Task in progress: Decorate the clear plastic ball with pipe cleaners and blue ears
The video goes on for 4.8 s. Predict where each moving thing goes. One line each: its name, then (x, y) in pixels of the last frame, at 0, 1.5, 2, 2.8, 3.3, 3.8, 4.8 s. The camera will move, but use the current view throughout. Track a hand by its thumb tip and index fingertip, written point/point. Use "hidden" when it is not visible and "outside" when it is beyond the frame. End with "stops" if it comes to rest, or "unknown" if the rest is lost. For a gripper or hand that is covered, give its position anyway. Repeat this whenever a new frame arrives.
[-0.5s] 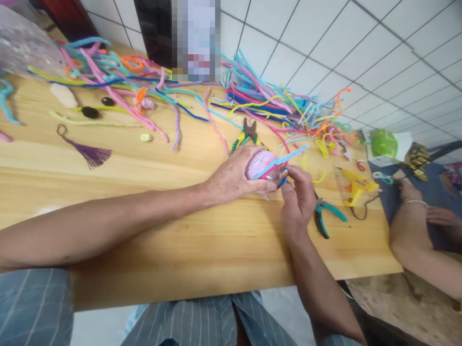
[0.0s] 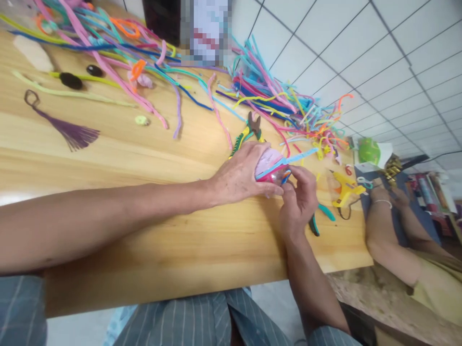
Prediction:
yellow hot glue gun: (347, 187) (347, 187) (352, 185) (331, 212) (329, 210) stops
left hand: (284, 196)/(274, 148) (265, 188)/(276, 149) (265, 195)/(280, 155) (267, 195)/(281, 157) stops
right hand: (284, 183)/(287, 169) (340, 196)/(342, 198) (336, 182)/(342, 187) (311, 215)/(315, 216) (309, 213)/(314, 217) stops

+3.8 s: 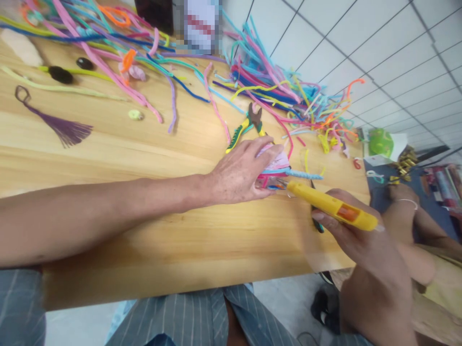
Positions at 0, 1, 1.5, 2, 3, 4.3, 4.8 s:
yellow hot glue gun: (332, 206) (331, 207) (432, 204) (354, 178) (356, 181) stops
right hand: (311, 209)/(319, 213) (310, 211)/(318, 215) (390, 207)/(384, 202) (340, 179)/(345, 187) (277, 193)/(279, 176) (270, 196)/(275, 173) (268, 192)/(277, 172)

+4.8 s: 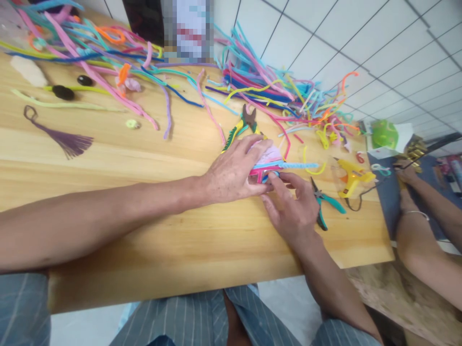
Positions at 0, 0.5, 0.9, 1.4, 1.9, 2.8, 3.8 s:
left hand: (266, 185)/(272, 144) (265, 187)/(271, 143) (265, 185)/(273, 144) (265, 177)/(274, 144) (265, 176)/(273, 144) (266, 171)/(271, 144) (267, 170)/(269, 143)
right hand: (264, 191)/(270, 171) (265, 189)/(269, 171) (268, 187)/(270, 171) (267, 185)/(271, 170) (268, 183)/(273, 165) (266, 183)/(274, 164) (266, 185)/(277, 164)

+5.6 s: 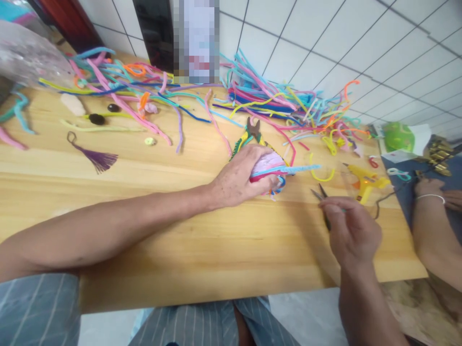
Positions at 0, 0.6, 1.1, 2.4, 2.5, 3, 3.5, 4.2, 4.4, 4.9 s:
left hand: (276, 182)/(274, 155) (273, 180)/(274, 154) (272, 180)/(275, 155) (271, 148)/(262, 153) (273, 145)/(263, 152) (268, 131)/(260, 152) (275, 183)/(274, 154) (269, 163)/(268, 152) (278, 180)/(274, 158) (279, 190)/(271, 156)
right hand: (324, 202)/(320, 206) (272, 192)/(280, 178) (271, 190)/(277, 177) (271, 187)/(277, 174) (270, 187)/(277, 174) (271, 187)/(277, 173) (271, 187)/(275, 173) (266, 187)/(271, 169) (267, 187)/(272, 170) (270, 189)/(273, 174)

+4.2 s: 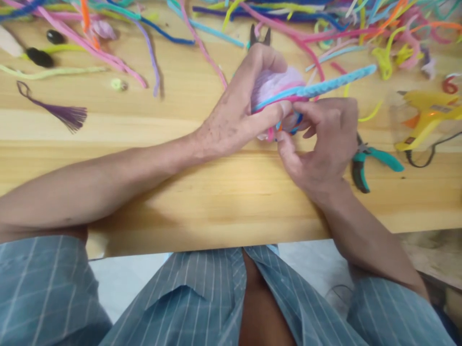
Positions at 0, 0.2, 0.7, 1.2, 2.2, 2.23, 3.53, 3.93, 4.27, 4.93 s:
pipe-cleaner-decorated plastic ball with blue ears: (279, 100) (279, 98) (280, 104) (277, 100) (270, 101) (269, 91) (277, 102) stops
left hand: (282, 80)/(281, 74) (295, 111)/(290, 78) (296, 130)/(286, 78) (285, 53)/(274, 78) unknown

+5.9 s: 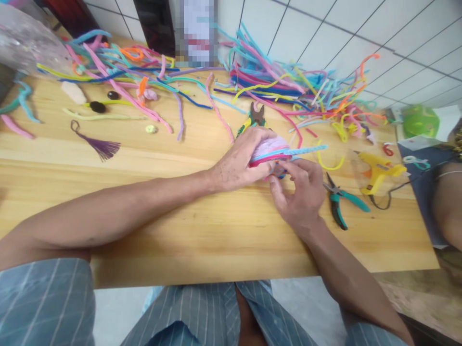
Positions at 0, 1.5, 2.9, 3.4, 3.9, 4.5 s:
pipe-cleaner-decorated plastic ball with blue ears: (271, 156) (271, 152) (312, 47) outside outside (364, 32)
left hand: (275, 169)/(278, 140) (275, 171)/(275, 128) (318, 80)/outside outside unknown
right hand: (272, 176)/(276, 162) (279, 172)/(290, 157) unknown

